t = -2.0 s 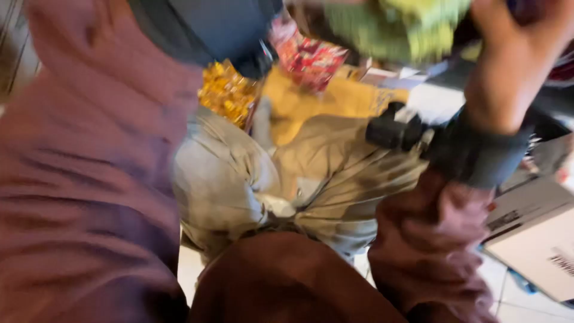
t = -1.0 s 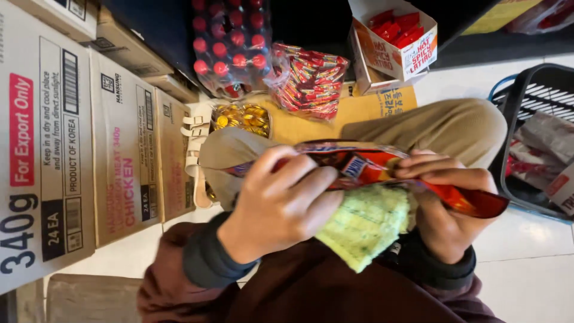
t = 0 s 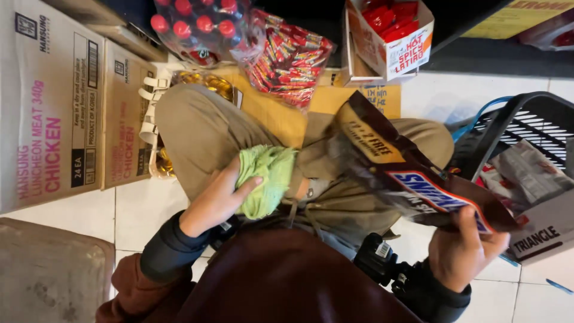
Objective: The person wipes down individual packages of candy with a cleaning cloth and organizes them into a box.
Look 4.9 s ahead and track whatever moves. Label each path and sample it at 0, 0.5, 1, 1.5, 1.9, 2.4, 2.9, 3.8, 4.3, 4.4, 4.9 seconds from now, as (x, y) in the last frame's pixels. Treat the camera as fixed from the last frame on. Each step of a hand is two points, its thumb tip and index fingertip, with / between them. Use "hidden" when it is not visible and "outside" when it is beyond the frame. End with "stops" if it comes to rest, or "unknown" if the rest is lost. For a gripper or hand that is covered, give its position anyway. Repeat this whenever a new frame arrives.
green cleaning cloth: (265, 179) (267, 144) (342, 142) (365, 142) (269, 84) (161, 101) (203, 126) (289, 128) (323, 108) (331, 103) (342, 122)
Snickers fun size bag: (414, 172) (402, 147) (412, 146) (423, 151) (386, 186) (296, 188) (288, 207) (310, 193) (304, 197) (305, 186) (305, 186)
left hand: (261, 177)/(254, 152) (260, 158)/(242, 122) (340, 158)/(338, 129) (369, 163)/(365, 139) (282, 122)/(262, 102) (151, 122)/(127, 84) (198, 116)/(185, 88) (243, 117)/(234, 96) unknown
right hand: (469, 209)/(478, 208) (442, 188)/(439, 171) (449, 192)/(468, 187) (417, 195)/(433, 183) (423, 216)/(429, 199) (325, 244)/(319, 206) (294, 196)/(277, 142) (326, 204)/(345, 157) (323, 221)/(316, 178) (341, 186)/(348, 147) (355, 134)/(373, 114)

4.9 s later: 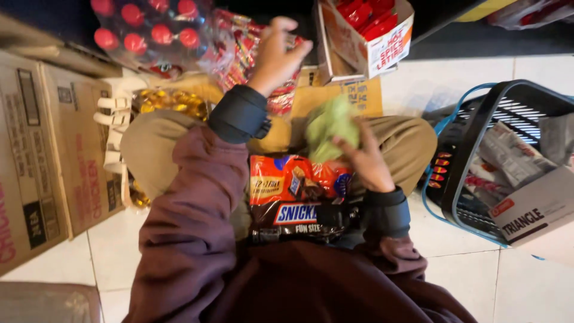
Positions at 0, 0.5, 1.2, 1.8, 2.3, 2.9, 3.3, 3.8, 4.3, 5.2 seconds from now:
green cleaning cloth: (332, 130) (220, 110) stops
Hot Spicy Latiao box: (368, 34) (362, 7) outside outside outside (246, 45) stops
clear plastic bag of Skittles packets: (247, 58) (257, 44) (262, 35) (238, 14) (189, 3) outside (298, 73) (334, 80) (343, 90) (346, 97)
left hand: (311, 44)/(295, 25) (302, 59)/(289, 39) (259, 36)/(231, 14) outside outside (261, 65)/(256, 6) (281, 71)/(276, 60) (319, 97)/(311, 95) (324, 102)/(318, 104) (320, 101)/(316, 98)
right hand: (343, 135)/(359, 110) (358, 38)/(377, 3) outside (319, 3)/(328, 4) (289, 13)/(306, 19) (290, 11)/outside (347, 72)/(352, 75) (342, 107)/(343, 105) (335, 114)/(332, 119) (392, 106)/(386, 110)

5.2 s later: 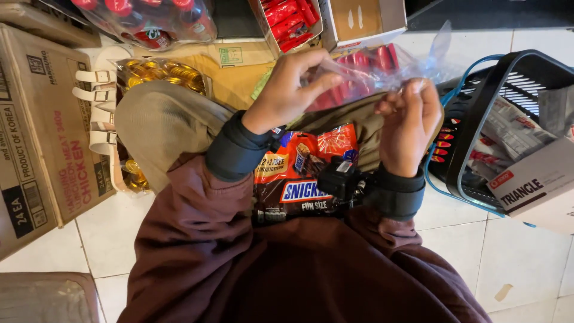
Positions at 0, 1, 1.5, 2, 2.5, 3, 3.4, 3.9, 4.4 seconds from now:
clear plastic bag of Skittles packets: (372, 76) (368, 67) (362, 59) (371, 58) (366, 52) (362, 48) (377, 33) (369, 41) (369, 46)
left hand: (341, 81)/(336, 78) (343, 80)/(347, 72) (339, 77)/(336, 67) (336, 85)/(339, 76) (332, 66)/(328, 58) (333, 60)/(316, 39) (345, 33)/(333, 18) (327, 17)/(334, 14) (316, 29)/(319, 27)
right hand: (416, 86)/(410, 91) (345, 85)/(351, 56) (327, 88)/(364, 69) (349, 87)/(362, 90) (346, 87)/(352, 91) (353, 95)/(337, 71) (356, 66)/(354, 63) (356, 45)/(362, 47) (360, 62)/(363, 56)

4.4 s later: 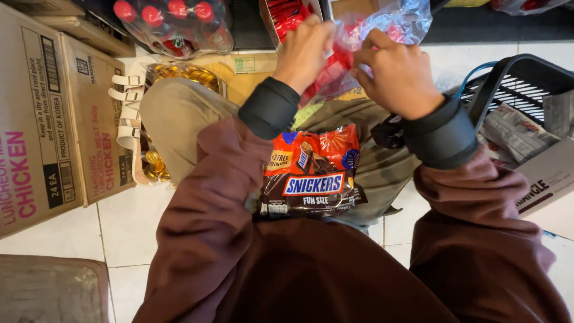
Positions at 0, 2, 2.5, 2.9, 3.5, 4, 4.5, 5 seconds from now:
clear plastic bag of Skittles packets: (359, 49) (386, 65) (364, 76) stops
strip of red Skittles packets: hidden hidden outside (376, 34) (328, 94) (340, 105) (339, 109) (343, 103)
right hand: (358, 73)/(360, 67) (391, 75)/outside (514, 54)/(544, 36) outside (326, 117)/(326, 109) (338, 148)/(334, 136) (341, 131)/(346, 132) (339, 152)/(345, 144)

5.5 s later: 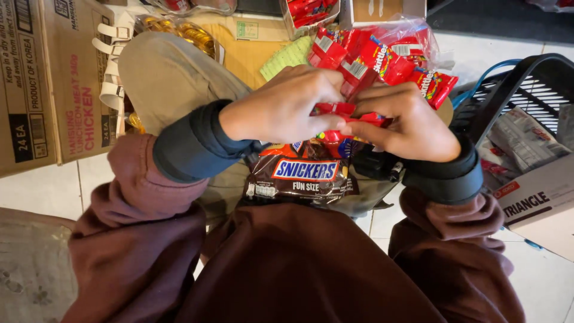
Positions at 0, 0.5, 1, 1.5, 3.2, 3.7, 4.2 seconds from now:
strip of red Skittles packets: (363, 76) (361, 75) (398, 66) (393, 18) (363, 74) stops
single red Skittles packet: hidden hidden (298, 46) outside hidden hidden hidden
left hand: (342, 128)/(337, 115) (338, 114)/(338, 107) (313, 67)/(302, 28) outside (370, 58)/(371, 60) unknown
right hand: (347, 135)/(353, 122) (345, 119)/(349, 113) (424, 87)/(429, 61) outside (374, 60)/(369, 68) (374, 50)/(367, 53) (376, 55)/(368, 58)

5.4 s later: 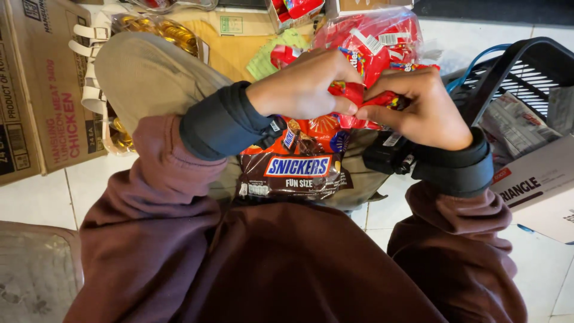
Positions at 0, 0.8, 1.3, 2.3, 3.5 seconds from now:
strip of red Skittles packets: (370, 97) (377, 97) (354, 58) (351, 74) (368, 97)
left hand: (352, 115)/(358, 91) (357, 111)/(357, 87) outside (350, 48)/outside (377, 74)/(359, 80)
right hand: (365, 116)/(367, 105) (367, 120)/(371, 102) outside (362, 66)/(370, 65) (371, 78)/(372, 85)

